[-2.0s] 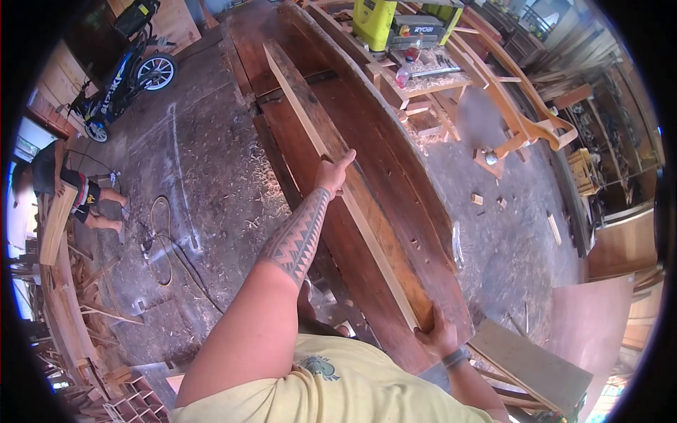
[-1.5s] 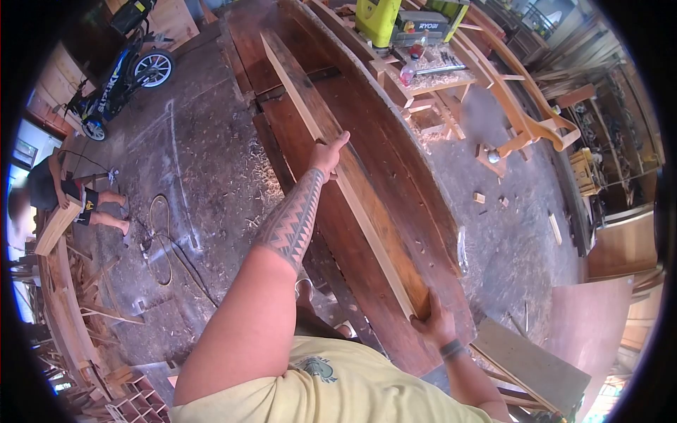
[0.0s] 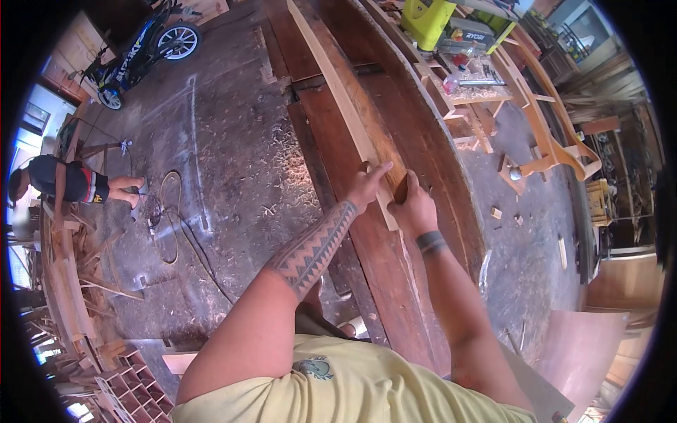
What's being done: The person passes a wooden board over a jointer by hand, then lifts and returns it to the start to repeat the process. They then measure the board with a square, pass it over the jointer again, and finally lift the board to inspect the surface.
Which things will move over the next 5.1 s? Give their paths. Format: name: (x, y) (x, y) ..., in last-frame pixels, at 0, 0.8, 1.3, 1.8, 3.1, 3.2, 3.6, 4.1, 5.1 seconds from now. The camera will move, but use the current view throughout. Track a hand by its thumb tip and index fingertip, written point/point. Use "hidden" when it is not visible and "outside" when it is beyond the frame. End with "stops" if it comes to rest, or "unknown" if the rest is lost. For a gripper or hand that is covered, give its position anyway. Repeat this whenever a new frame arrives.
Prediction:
long wooden board: (341, 90) (328, 62) (326, 47) (322, 42) (303, 18) (301, 16) (286, 15) (267, 47) (267, 82)
left hand: (387, 163)/(383, 173) (322, 138)/(296, 147) (322, 133)/(295, 144) (323, 134)/(299, 147) (323, 136)/(298, 147) (324, 138)/(299, 150) (327, 141)/(302, 152) (242, 137)/(262, 164) (258, 218)/(274, 239)
right hand: (392, 205)/(409, 172) (360, 138)/(378, 111) (348, 105)/(362, 90) (341, 85)/(354, 73) (316, 44)/(328, 35) (314, 42)/(326, 33) (311, 52)/(315, 35) (307, 116)/(309, 109) (363, 211)/(334, 200)

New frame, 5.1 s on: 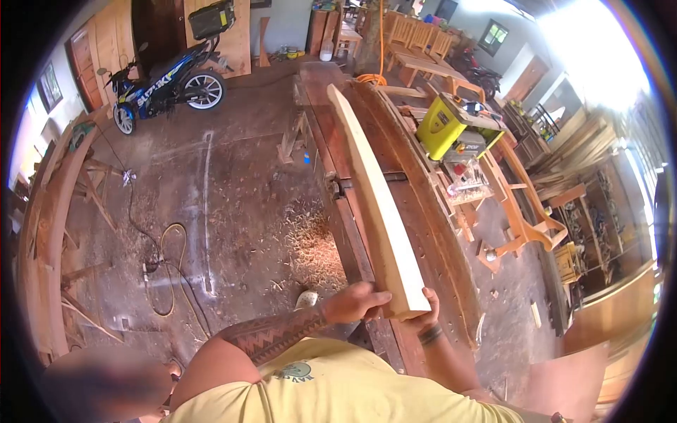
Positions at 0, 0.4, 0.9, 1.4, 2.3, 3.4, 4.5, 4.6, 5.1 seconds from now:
long wooden board: (376, 196) (370, 208) (363, 204) (375, 267) (443, 323) (456, 340) (456, 326) (452, 324) (449, 313)
left hand: (387, 292)/(384, 307) (378, 322)/(370, 334) (350, 187)/(346, 196) (380, 238)/(368, 245) (455, 306)/(434, 306) (461, 331)/(439, 334) (466, 323)/(440, 326) (460, 319)/(437, 321) (455, 309)/(433, 310)
right hand: (426, 289)/(402, 282) (418, 299)/(410, 284) (413, 342)/(428, 311) (432, 403)/(442, 379) outside/(474, 408) (464, 422)/(478, 400) (464, 414)/(476, 390) (464, 413)/(476, 389) (463, 407)/(476, 382)

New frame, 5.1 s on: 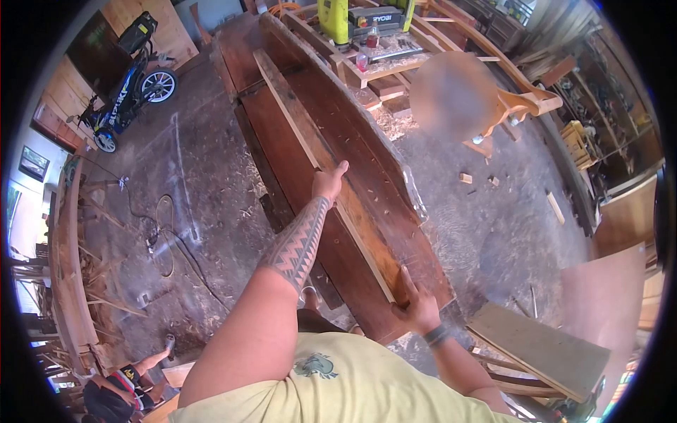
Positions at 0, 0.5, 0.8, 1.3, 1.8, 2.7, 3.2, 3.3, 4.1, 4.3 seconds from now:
long wooden board: (325, 164) (318, 156) (315, 152) (303, 138) (301, 126) (288, 107) (279, 95) (278, 93) (271, 80) (268, 76)
left hand: (346, 162)/(333, 175) (336, 151)/(323, 171) (315, 172)/(298, 175) (311, 189)/(308, 162) unknown
right hand: (396, 308)/(406, 267) (390, 299)/(401, 259) (387, 289)/(396, 249) (379, 276)/(390, 238) (373, 267)/(385, 231) (350, 225)/(360, 187) (335, 199)/(345, 163) (333, 195)/(342, 158) (311, 155)/(319, 122) (305, 145)/(314, 114)

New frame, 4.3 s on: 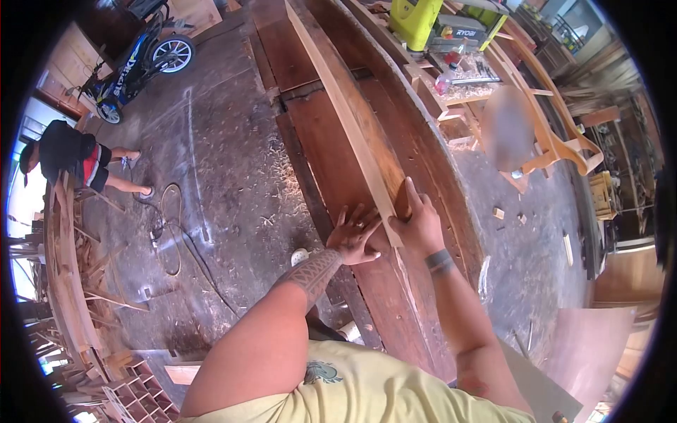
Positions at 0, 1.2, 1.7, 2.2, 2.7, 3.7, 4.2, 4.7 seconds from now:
long wooden board: (343, 93) (335, 81) (325, 68) (315, 53) (307, 38) (295, 25) stops
left hand: (375, 255)/(380, 216) (376, 253)/(378, 218) (376, 255)/(378, 218) (376, 256)/(380, 220) (337, 192)/(353, 170) (335, 192)/(354, 170) unknown
right hand: (395, 221)/(411, 179) (359, 142)/(374, 106) (349, 120)/(363, 87) (340, 100)/(353, 71) (333, 86)/(346, 59) (322, 61)/(334, 38) (316, 55)/(328, 33) (311, 50)/(324, 28)

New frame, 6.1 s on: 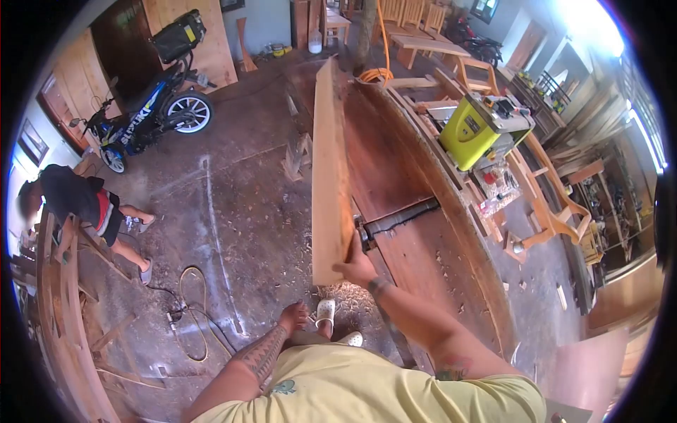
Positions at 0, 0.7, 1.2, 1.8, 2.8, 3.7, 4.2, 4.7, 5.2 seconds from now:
long wooden board: (330, 169) (310, 164) (305, 150) (291, 163) (327, 113) (330, 118) (327, 117) (323, 127) (320, 140)
metal try square with yellow handle: hidden hidden hidden (476, 88) (492, 86) (484, 91) (443, 60) (311, 98) (306, 104)
left hand: (302, 300)/(308, 307) (275, 234)/(311, 236) (269, 211)/(298, 219) (253, 235)/(274, 235) (299, 190)/(289, 183) (313, 188)/(302, 183) (321, 184)/(305, 174) (325, 180)/(307, 163) (321, 183)/(305, 166)
right hand: (334, 267)/(357, 229) (343, 273)/(331, 258) (328, 242)/(313, 243) (296, 245)/(296, 252) (482, 100)/(491, 96) (479, 110)/(490, 107) (456, 87)/(458, 84) (336, 129)/(340, 125) (337, 129)/(340, 126)

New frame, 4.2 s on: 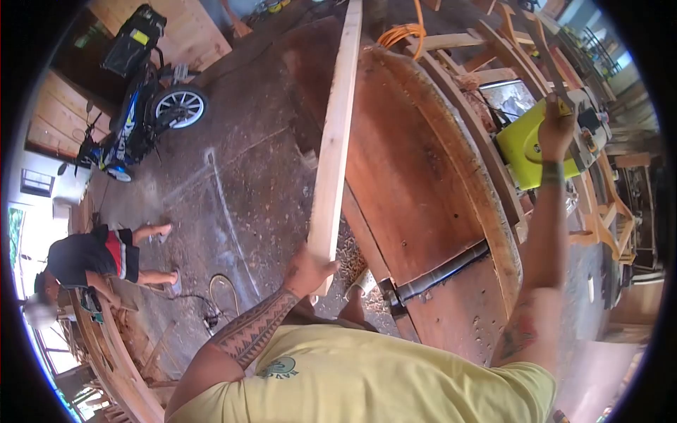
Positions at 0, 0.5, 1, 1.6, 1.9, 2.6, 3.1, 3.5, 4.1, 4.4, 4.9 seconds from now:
long wooden board: (335, 143) (330, 165) (328, 187) (335, 160) (299, 178) (310, 211) (313, 213) (293, 189) (296, 167) (307, 160) (303, 189)
metal try square with yellow handle: (553, 76) (295, 149) (290, 155) (279, 148) (256, 155) (250, 137) (241, 139) (277, 108) (626, 166) (609, 140) (620, 308)
left hand: (336, 265)/(313, 243) (339, 266)/(313, 229) (334, 269)/(311, 231) (308, 224)/(326, 230) (263, 259)/(278, 270) (250, 303)/(267, 313) (250, 303)/(267, 314) (238, 274)/(254, 281) (192, 212)/(206, 215) (172, 205)/(185, 205) (255, 239)/(266, 241)
right hand: (546, 99)/(547, 93) (351, 158)/(358, 148) (354, 156)/(357, 147) (338, 162)/(343, 153) (319, 172)/(322, 164) (324, 141)/(328, 134) (318, 140)/(322, 133) (342, 129)/(345, 124) (611, 187)/(618, 185) (596, 151)/(595, 146) (609, 289)/(610, 290)

